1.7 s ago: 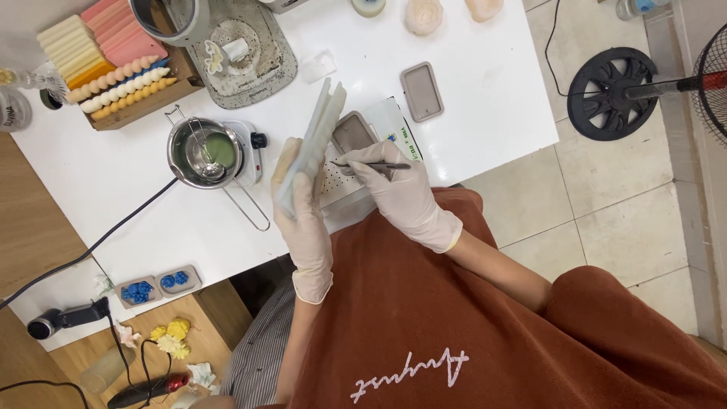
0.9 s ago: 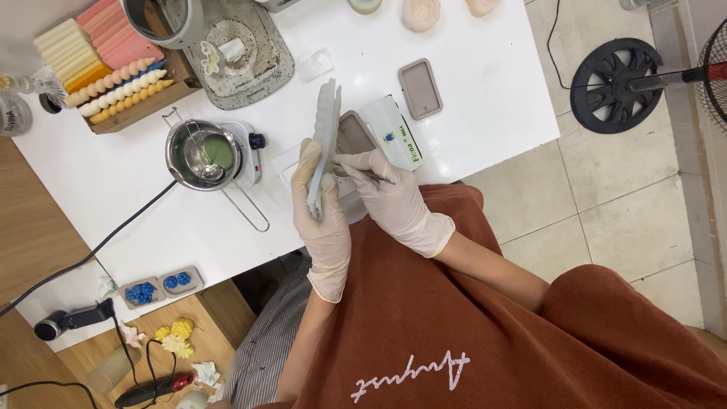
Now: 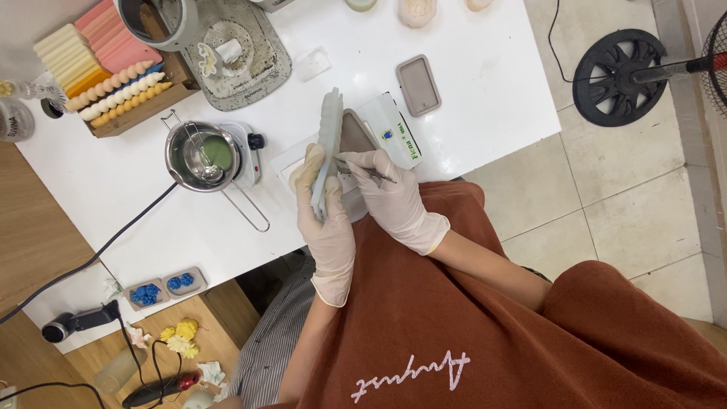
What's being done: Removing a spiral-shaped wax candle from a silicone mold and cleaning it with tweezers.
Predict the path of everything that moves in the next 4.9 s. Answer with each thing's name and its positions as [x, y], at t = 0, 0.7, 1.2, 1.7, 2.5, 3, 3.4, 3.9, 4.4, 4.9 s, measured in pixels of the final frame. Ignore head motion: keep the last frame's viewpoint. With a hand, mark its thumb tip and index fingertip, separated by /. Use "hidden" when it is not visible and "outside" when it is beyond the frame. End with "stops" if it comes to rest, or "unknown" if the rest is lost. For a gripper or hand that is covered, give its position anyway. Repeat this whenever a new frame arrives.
long pale blue silicone candle mold: [327, 153] [330, 153] [332, 156] [333, 158] [299, 158] [295, 160] [301, 158] [307, 157] [318, 146] [319, 150]
metal tweezers: [366, 170] [373, 161] [372, 161] [376, 158] [377, 162] [388, 161] [396, 149] [389, 147] [394, 125] [384, 128]
left hand: [334, 181]/[322, 154] [339, 183]/[322, 155] [338, 185]/[325, 155] [338, 192]/[325, 162] [293, 189]/[279, 163] [285, 193]/[276, 164] [268, 186]/[276, 156] [244, 117]/[282, 129] [331, 72]/[327, 103] [342, 75]/[334, 110]
right hand: [351, 169]/[351, 161] [357, 158]/[359, 154] [357, 160]/[360, 154] [360, 156]/[363, 153] [365, 162]/[365, 154] [376, 164]/[372, 152] [388, 149]/[379, 140] [378, 148]/[368, 139] [377, 127]/[368, 119] [370, 130]/[361, 123]

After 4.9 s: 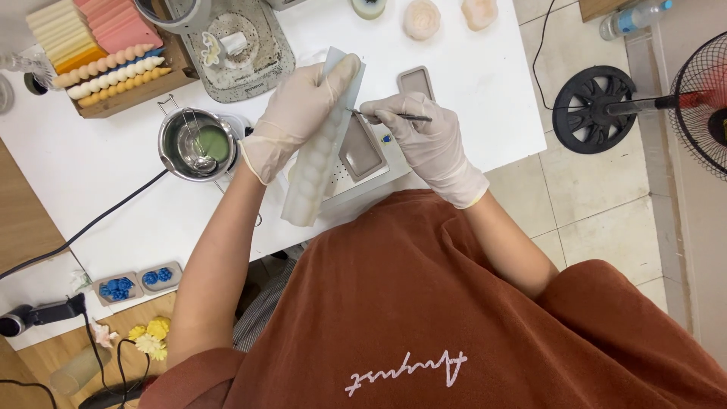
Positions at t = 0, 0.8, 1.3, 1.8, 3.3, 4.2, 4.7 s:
long pale blue silicone candle mold: [324, 136] [329, 132] [328, 131] [332, 126] [333, 121] stops
metal tweezers: [391, 115] [385, 127] [379, 137] [386, 139] [385, 132] [378, 143] [374, 141]
left hand: [353, 62]/[339, 100] [355, 58]/[344, 92] [347, 55]/[336, 93] [356, 54]/[339, 87] [354, 50]/[341, 80] stops
right hand: [377, 115]/[368, 109] [373, 128]/[365, 124] [371, 140]/[360, 135] [373, 144]/[363, 138] [380, 135]/[371, 131] [369, 146]/[360, 139] [369, 148]/[361, 138]

